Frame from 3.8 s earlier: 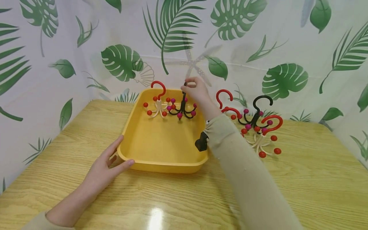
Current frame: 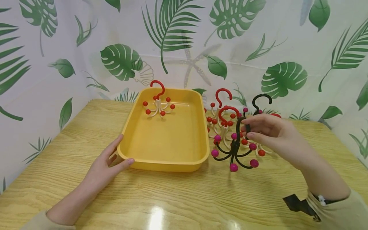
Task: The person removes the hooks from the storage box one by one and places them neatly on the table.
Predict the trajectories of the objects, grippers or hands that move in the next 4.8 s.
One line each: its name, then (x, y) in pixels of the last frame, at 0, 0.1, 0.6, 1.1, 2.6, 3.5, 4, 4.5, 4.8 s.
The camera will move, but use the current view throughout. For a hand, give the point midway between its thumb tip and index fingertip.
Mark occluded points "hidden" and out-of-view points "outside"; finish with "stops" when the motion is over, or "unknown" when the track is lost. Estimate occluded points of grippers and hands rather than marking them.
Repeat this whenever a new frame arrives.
black multi-prong hook with magenta balls: (235, 146) (236, 146) (231, 151) (227, 152) (227, 152) (229, 149) stops
right hand: (246, 128) (247, 129) (241, 132) (238, 133) (242, 132) (243, 130) (234, 123) (207, 100) (185, 81)

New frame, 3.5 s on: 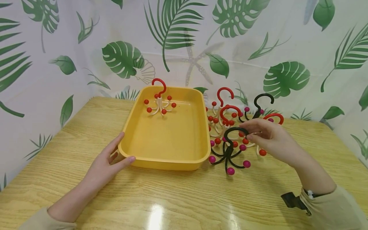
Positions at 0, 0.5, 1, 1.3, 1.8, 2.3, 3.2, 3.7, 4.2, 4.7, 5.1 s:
white multi-prong hook with red top and balls: (159, 101) (159, 101) (159, 101) (159, 101) (159, 101) (159, 101) (159, 102) (160, 105) (160, 103) (171, 111) (197, 121)
right hand: (244, 130) (236, 122) (209, 99) (188, 79) (163, 72) (168, 80) (167, 93) (166, 93) (167, 88) (178, 91) (210, 98)

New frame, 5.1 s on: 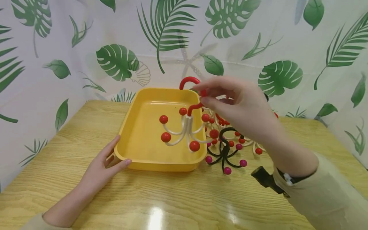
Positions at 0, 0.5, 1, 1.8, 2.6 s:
white multi-prong hook with red top and balls: (188, 121) (236, 132) (272, 137) (271, 153) (269, 157)
right hand: (203, 98) (254, 106) (288, 109) (279, 127) (277, 133)

